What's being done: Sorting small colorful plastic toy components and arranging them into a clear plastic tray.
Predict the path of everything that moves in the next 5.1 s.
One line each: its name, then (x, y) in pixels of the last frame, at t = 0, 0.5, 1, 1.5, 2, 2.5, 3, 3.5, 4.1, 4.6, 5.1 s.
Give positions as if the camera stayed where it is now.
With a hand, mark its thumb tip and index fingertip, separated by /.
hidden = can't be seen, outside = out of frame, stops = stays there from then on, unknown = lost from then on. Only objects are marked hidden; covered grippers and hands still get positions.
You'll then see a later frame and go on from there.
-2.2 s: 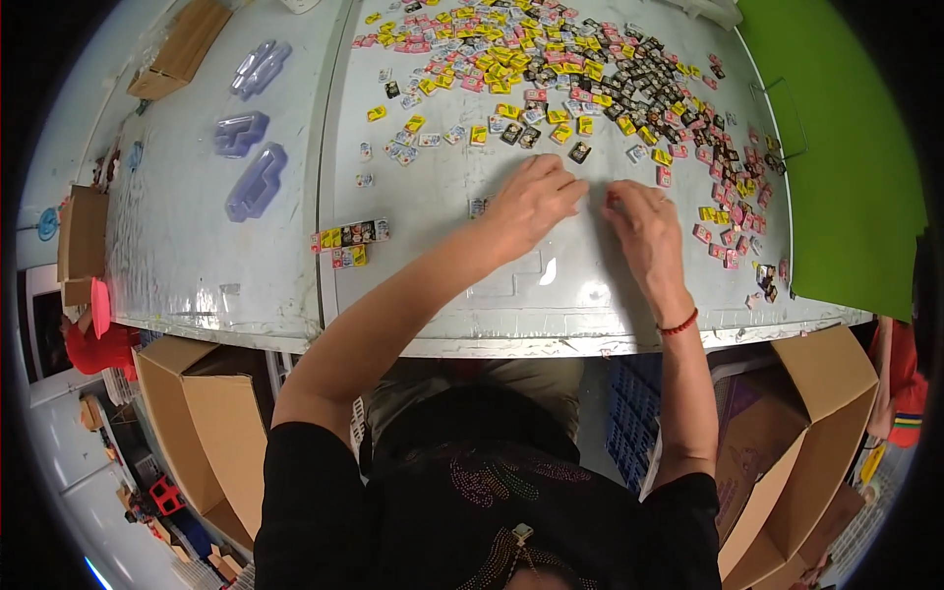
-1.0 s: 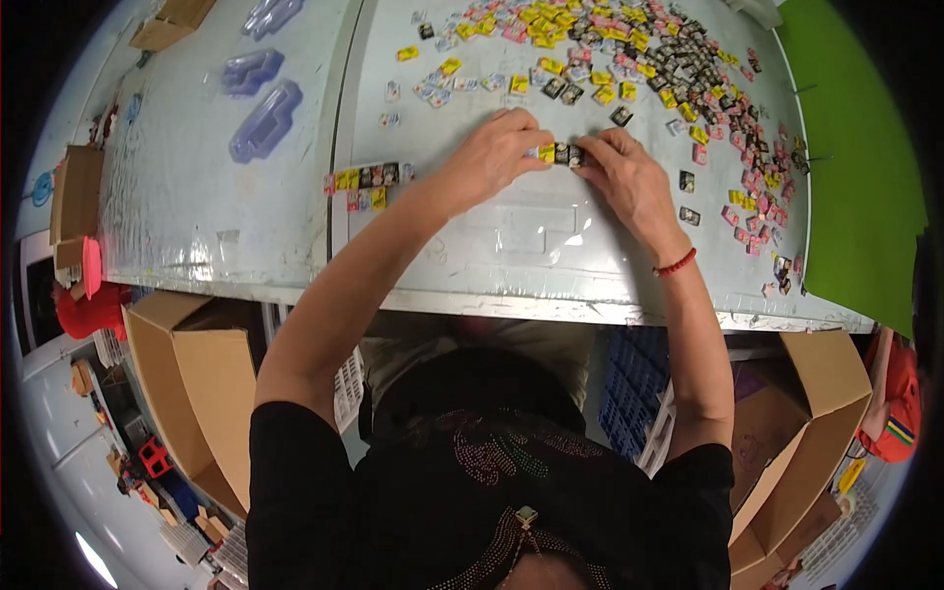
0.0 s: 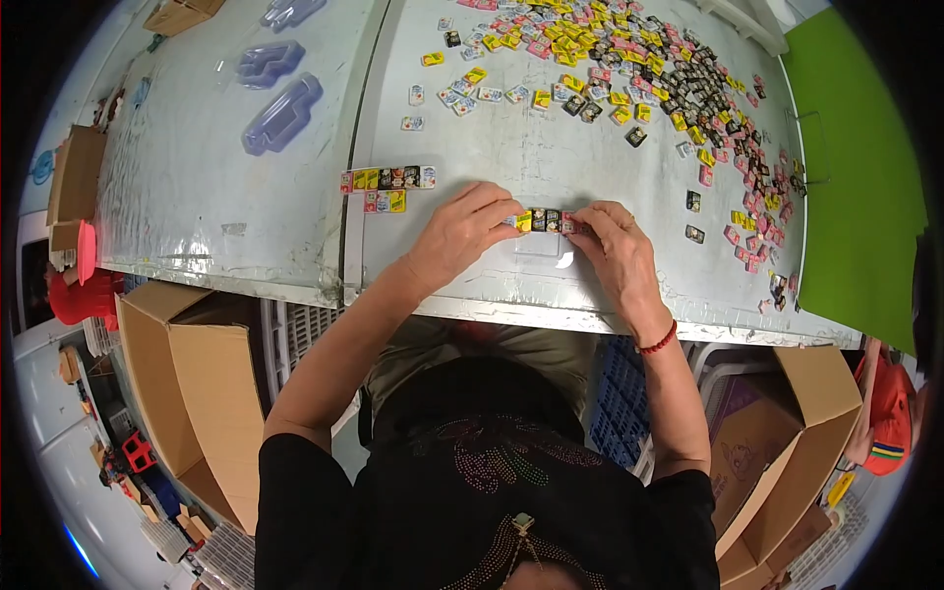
left hand: (516, 233)/(517, 211) (511, 246)/(511, 217) (515, 289)/(522, 215) (544, 282)/(566, 208) (519, 128)/(529, 106) (523, 92)/(533, 67) (490, 137)/(496, 108) (477, 109)/(478, 89) (495, 113)/(506, 88) (510, 122)/(521, 103) (515, 116)/(519, 101)
right hand: (575, 236)/(578, 213) (573, 251)/(576, 224) (569, 269)/(581, 234) (589, 251)/(599, 224) (574, 121)/(580, 96) (554, 88)/(548, 62) (593, 118)/(587, 97) (522, 125)/(528, 106) (533, 120)/(531, 97) (541, 128)/(540, 107) (658, 143)/(659, 130)

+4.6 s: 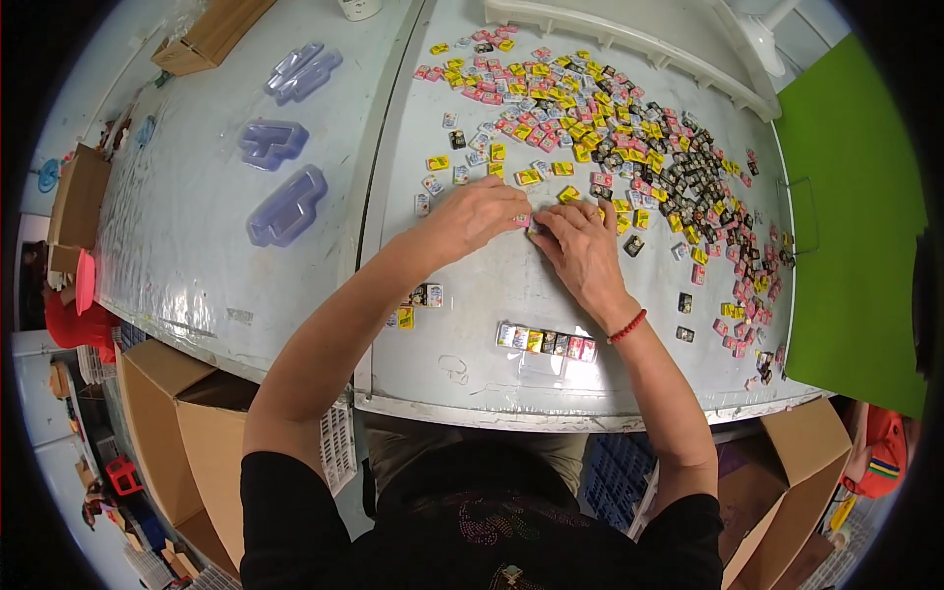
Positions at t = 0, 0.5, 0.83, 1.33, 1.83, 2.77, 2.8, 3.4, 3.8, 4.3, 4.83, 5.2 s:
clear plastic tray: (544, 351) (544, 351) (544, 351) (544, 351) (544, 351) (553, 349) (553, 349) (554, 346) (388, 295) stops
long row of colorful toy pieces: (547, 341) (547, 341) (547, 341) (547, 341) (547, 341) (554, 337) (554, 338) (556, 340) (388, 284) (394, 290) stops
short row of colorful toy pieces: hidden hidden hidden hidden (550, 362) (548, 360) (548, 360) (545, 364) (382, 311) (391, 313) stops
left hand: (513, 229)/(524, 210) (519, 223)/(523, 208) (521, 220)/(518, 205) (524, 320)/(528, 300) (530, 369)/(542, 358) (527, 375)/(540, 357) (522, 367)/(531, 348) (500, 316)/(500, 294) (344, 271)/(343, 254) (351, 205)/(331, 186) (339, 198)/(327, 194) (330, 188)/(326, 186)
right hand: (543, 235)/(543, 214) (654, 244)/(655, 230) (575, 250)/(582, 236) (575, 274)/(579, 259) (558, 368)/(562, 355) (574, 366)/(577, 356) (584, 362)/(588, 352) (608, 336)/(609, 318) (463, 265)/(462, 248) (498, 267)/(495, 254) (504, 296)/(502, 282) (507, 300)/(502, 286)

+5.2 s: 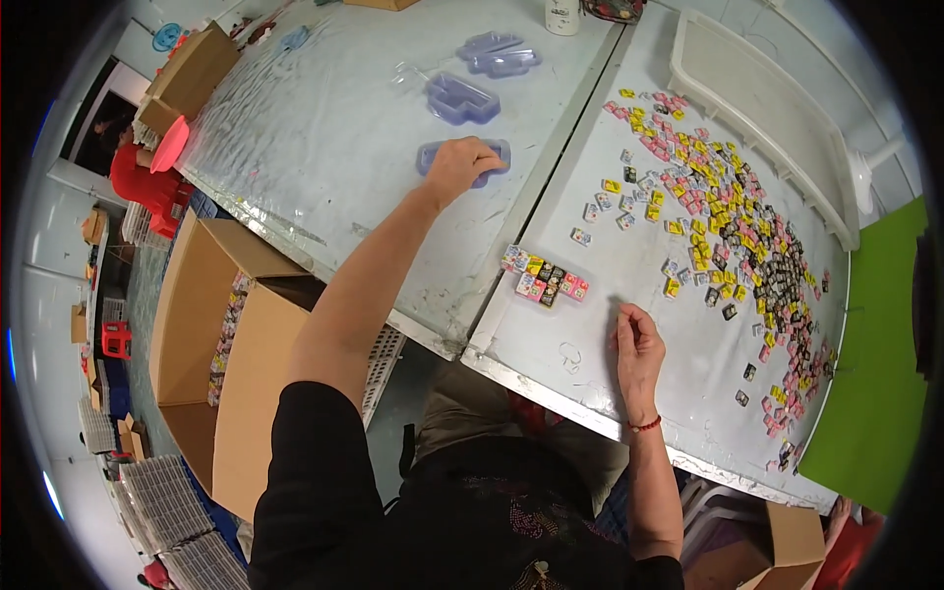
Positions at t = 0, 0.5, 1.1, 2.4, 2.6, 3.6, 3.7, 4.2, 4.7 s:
left hand: (502, 164)/(495, 161) (491, 174)/(493, 172) (503, 174)/(488, 173) (664, 318)/(678, 303) (670, 314)/(689, 299) (677, 307)/(685, 299) (680, 307)/(686, 299) (686, 313)/(694, 303) (665, 320)/(671, 310)
right hand: (620, 319)/(618, 306) (616, 318)/(613, 308) (613, 321)/(611, 311) (708, 329)/(719, 308) (724, 353)/(735, 337) (701, 345)/(713, 327) (699, 346)/(711, 329) (696, 339)/(708, 320) (695, 338)/(706, 320)

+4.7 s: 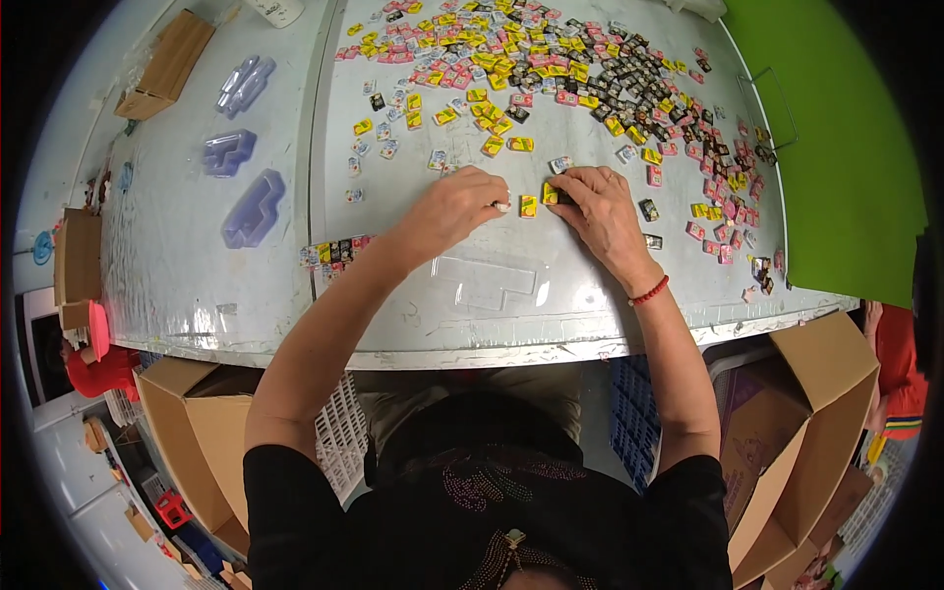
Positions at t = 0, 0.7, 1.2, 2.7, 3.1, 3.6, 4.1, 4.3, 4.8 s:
long row of colorful toy pieces: hidden (538, 207) (536, 210) (536, 210) (538, 208) (538, 207) (542, 201) (530, 223) (488, 268)
left hand: (503, 211)/(505, 197) (520, 221)/(530, 191) (475, 168)/(474, 157) (493, 219)/(503, 192) (499, 219)/(509, 186) (503, 219)/(513, 190) (508, 212)/(516, 189) (494, 232)/(502, 209) (454, 281)/(460, 259)
right hand: (556, 207)/(555, 182) (562, 225)/(559, 192) (589, 147)/(592, 129) (596, 226)/(603, 210) (595, 233)/(600, 208) (584, 232)/(581, 197) (578, 221)/(574, 193) (568, 242)/(565, 211) (525, 287)/(523, 258)

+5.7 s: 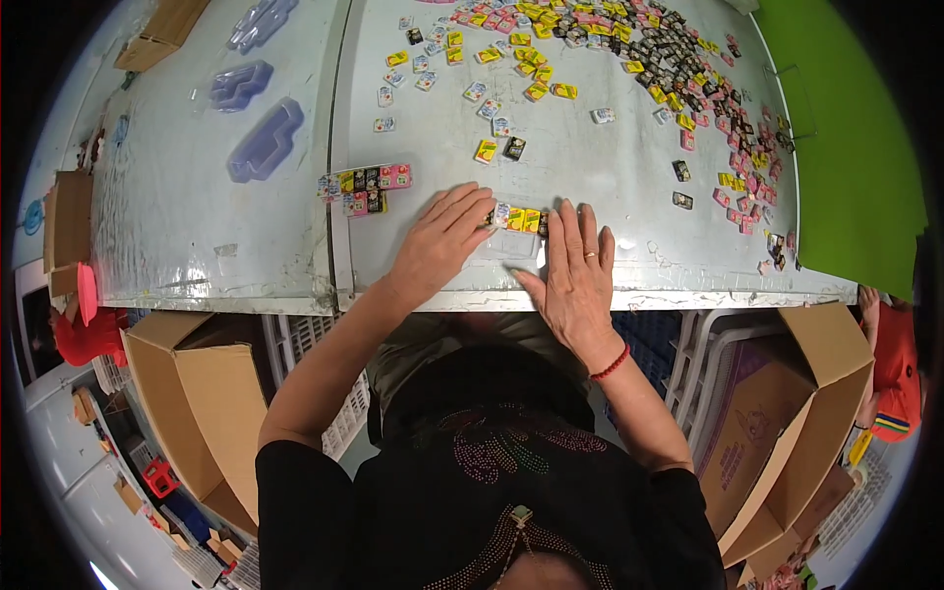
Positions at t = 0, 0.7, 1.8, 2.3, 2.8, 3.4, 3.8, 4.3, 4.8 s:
left hand: (485, 236)/(491, 206) (515, 284)/(521, 213) (623, 180)/(633, 160) (610, 185)/(613, 159) (621, 172)/(635, 147) (613, 177)/(626, 155) (491, 165)/(495, 143) (489, 153)/(490, 128) (490, 135)/(500, 119)
right hand: (520, 271)/(557, 215) (543, 262)/(586, 200) (685, 192)/(690, 176) (645, 192)/(654, 173) (648, 191)/(660, 174) (648, 188)/(660, 161) (643, 180)/(650, 156) (640, 194)/(651, 175) (638, 202)/(649, 175)

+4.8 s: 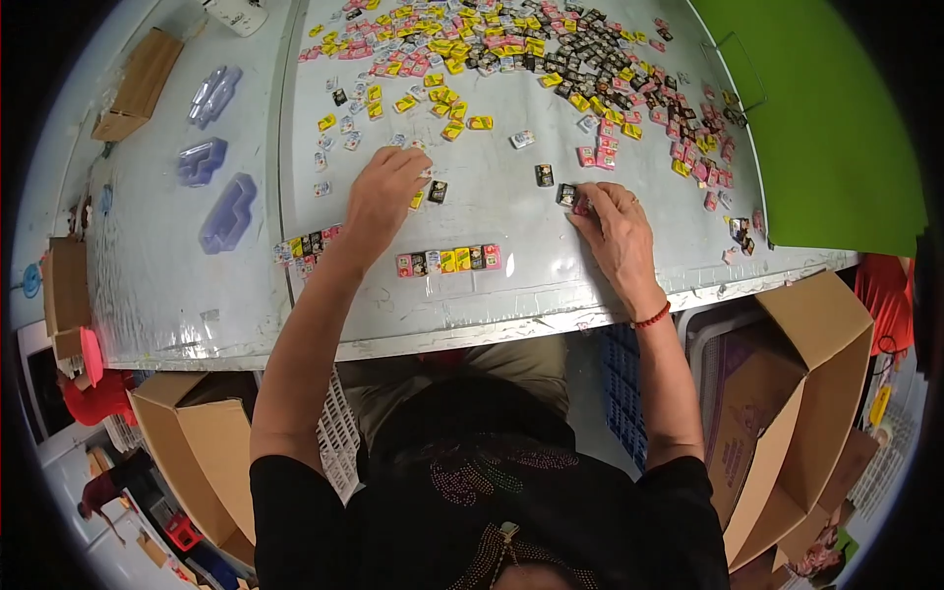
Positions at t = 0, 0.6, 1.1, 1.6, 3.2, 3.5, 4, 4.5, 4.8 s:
short row of colorful toy pieces: hidden (563, 196) (564, 198) (565, 199) (461, 283) (464, 277) stops
left hand: (420, 181)/(425, 164) (539, 203)/(546, 182) (547, 208)/(560, 187) (555, 210)/(563, 191) (454, 295)/(452, 280) stops
right hand: (576, 217)/(582, 187) (587, 216)/(591, 192) (579, 212)/(585, 193) (581, 212)/(585, 189) (481, 286)/(474, 272) (482, 287)/(475, 272) (481, 288)/(480, 277) (486, 299)/(477, 276) (485, 295)/(476, 267)

